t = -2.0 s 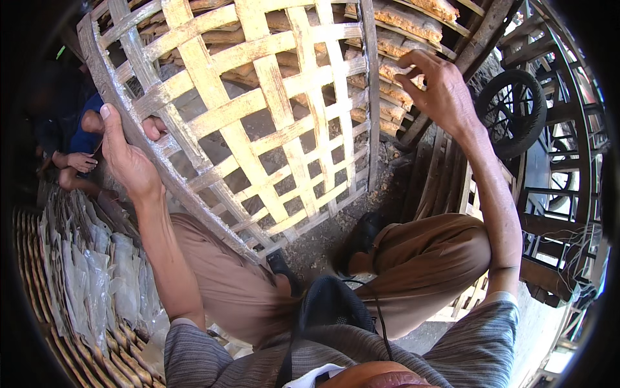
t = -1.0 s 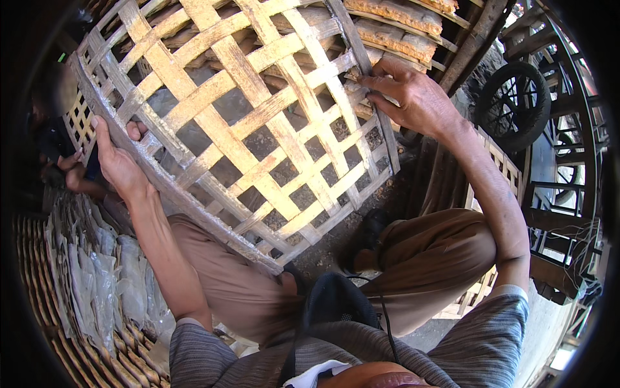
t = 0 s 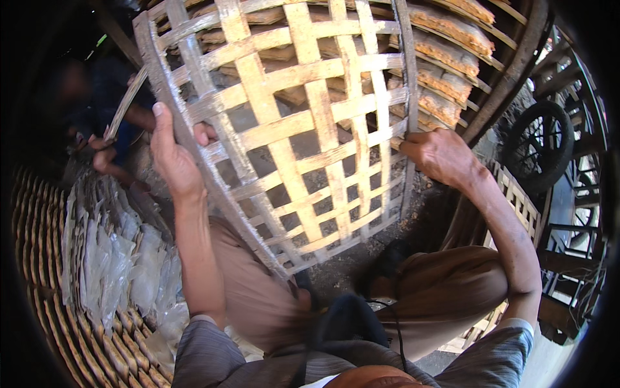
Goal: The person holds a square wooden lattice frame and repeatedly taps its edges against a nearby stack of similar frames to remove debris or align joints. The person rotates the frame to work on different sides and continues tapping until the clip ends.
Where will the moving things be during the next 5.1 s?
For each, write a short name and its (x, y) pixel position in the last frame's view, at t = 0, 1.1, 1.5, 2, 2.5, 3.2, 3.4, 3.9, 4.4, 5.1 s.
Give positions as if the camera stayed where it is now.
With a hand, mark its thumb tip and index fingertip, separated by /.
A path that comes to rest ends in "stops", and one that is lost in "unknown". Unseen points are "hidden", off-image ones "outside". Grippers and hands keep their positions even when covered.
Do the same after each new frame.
woven bamboo lattice frame: (295, 121) (296, 155) (295, 150) (291, 144) (290, 150) (284, 160) (278, 143) (294, 150) (300, 160) (290, 165)
left hand: (152, 109)/(189, 102) (154, 113)/(179, 106) (152, 113)/(172, 105) (148, 120)/(167, 114) (151, 123)/(162, 116) (142, 132)/(154, 117) (136, 138)/(155, 118) (150, 118)/(171, 103) (169, 108)/(191, 104) (159, 112)/(182, 108)
right hand: (422, 149)/(420, 153) (404, 152)/(400, 144) (404, 163)/(401, 154) (409, 160)/(410, 155) (404, 170)/(400, 153) (410, 151)/(411, 145) (430, 168)/(442, 172) (407, 159)/(398, 149) (399, 177)/(398, 171) (389, 172)/(388, 169)

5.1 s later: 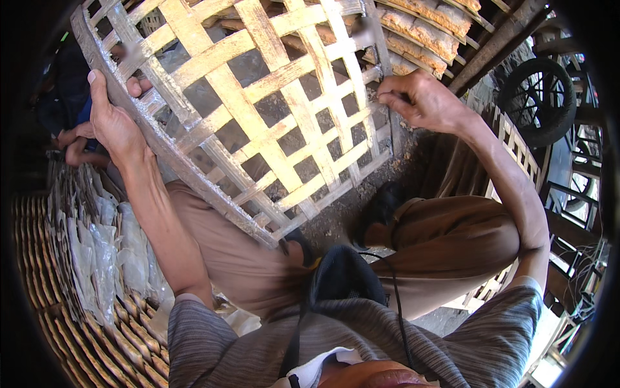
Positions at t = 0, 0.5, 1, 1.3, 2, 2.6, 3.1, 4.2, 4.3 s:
woven bamboo lattice frame: (260, 95) (254, 91) (261, 87) (262, 79) (254, 81) (252, 83) (257, 84) (251, 85) (251, 83)
left hand: (93, 74)/(121, 61) (89, 82)/(110, 70) (95, 71)/(119, 60) (95, 71)/(119, 57) (83, 93)/(102, 73) (84, 93)/(102, 74) (87, 95)/(105, 73) (80, 104)/(95, 85) (79, 103)/(93, 84)
right hand: (386, 96)/(385, 93) (392, 102)/(396, 88) (401, 106)/(400, 107) (398, 110)/(396, 109) (392, 90)/(385, 84) (396, 94)/(388, 78) (398, 99)/(386, 84) (407, 118)/(394, 94) (407, 116)/(396, 94)

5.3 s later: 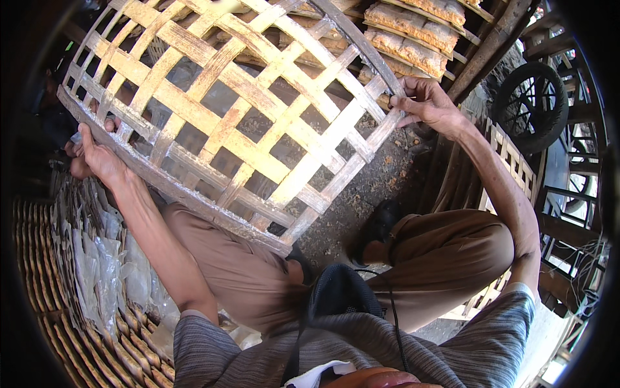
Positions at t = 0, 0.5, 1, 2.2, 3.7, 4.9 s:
woven bamboo lattice frame: (223, 97) (225, 100) (232, 97) (238, 85) (246, 91) (215, 73)
left hand: (83, 126)/(95, 107) (85, 130)/(93, 111) (84, 134)/(89, 120) (85, 125)/(97, 106) (84, 125)/(99, 101) (85, 121)/(105, 102)
right hand: (392, 103)/(385, 93) (420, 103)/(393, 79) (420, 101)/(412, 90) (422, 77)/(387, 78) (417, 67)/(401, 66) (378, 41)/(376, 34)

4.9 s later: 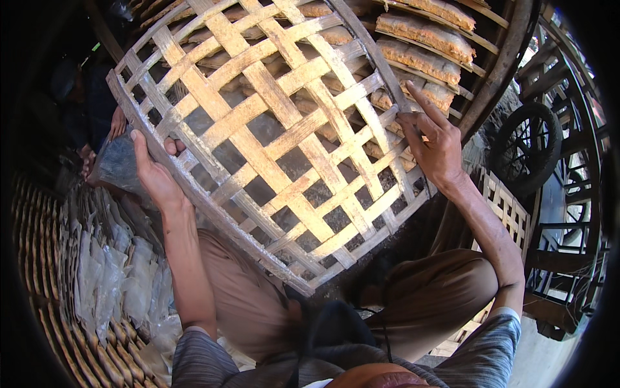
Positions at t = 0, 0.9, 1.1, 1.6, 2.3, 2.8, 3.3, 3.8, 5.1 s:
woven bamboo lattice frame: (276, 134) (287, 108) (290, 105) (306, 98) (335, 114) (329, 107) (324, 128) (330, 137) (402, 87)
left hand: (133, 134)/(156, 122) (135, 118)/(170, 105) (136, 117)/(172, 106) (170, 107)/(209, 106) (224, 110)/(219, 98) (207, 108)/(216, 92) (202, 105)/(200, 91) (176, 106)/(196, 97) (260, 110)/(292, 119)
right hand: (405, 124)/(404, 118) (410, 88)/(408, 75) (413, 84)/(416, 77) (445, 39)/(470, 13) (463, 68)/(445, 73) (468, 73)/(451, 77) (460, 74)/(444, 81) (441, 78)/(423, 93) (552, 66)/(545, 54)

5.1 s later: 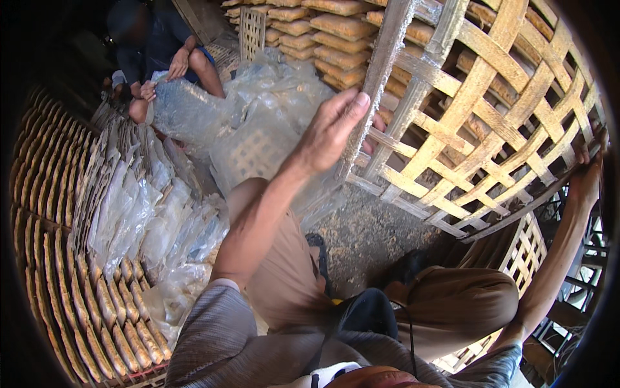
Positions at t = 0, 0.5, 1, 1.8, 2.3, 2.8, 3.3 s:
woven bamboo lattice frame: (480, 114) (511, 105) (500, 102) (506, 111) (512, 116) (503, 116) (497, 128)
left hand: (364, 95)/(382, 110) (374, 85)/(402, 107) (376, 93)/(397, 116) (382, 102)/(402, 126) (397, 116)/(410, 134) (376, 108)/(396, 131) (377, 105)/(401, 122)

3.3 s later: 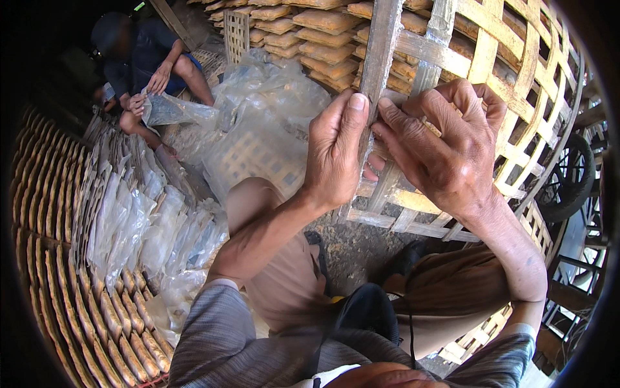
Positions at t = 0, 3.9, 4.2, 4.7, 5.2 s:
woven bamboo lattice frame: (486, 109) (454, 121) (476, 87) (468, 74) (411, 80)
left hand: (355, 95)/(384, 110) (349, 147)/(352, 128) (347, 149)/(347, 135) (301, 91)/(339, 117) (252, 98)/(283, 98)
right hand: (392, 134)/(389, 109) (577, 150)/(577, 137) (573, 129)/(570, 122) (567, 120)/(563, 115) (521, 93)/(522, 84)

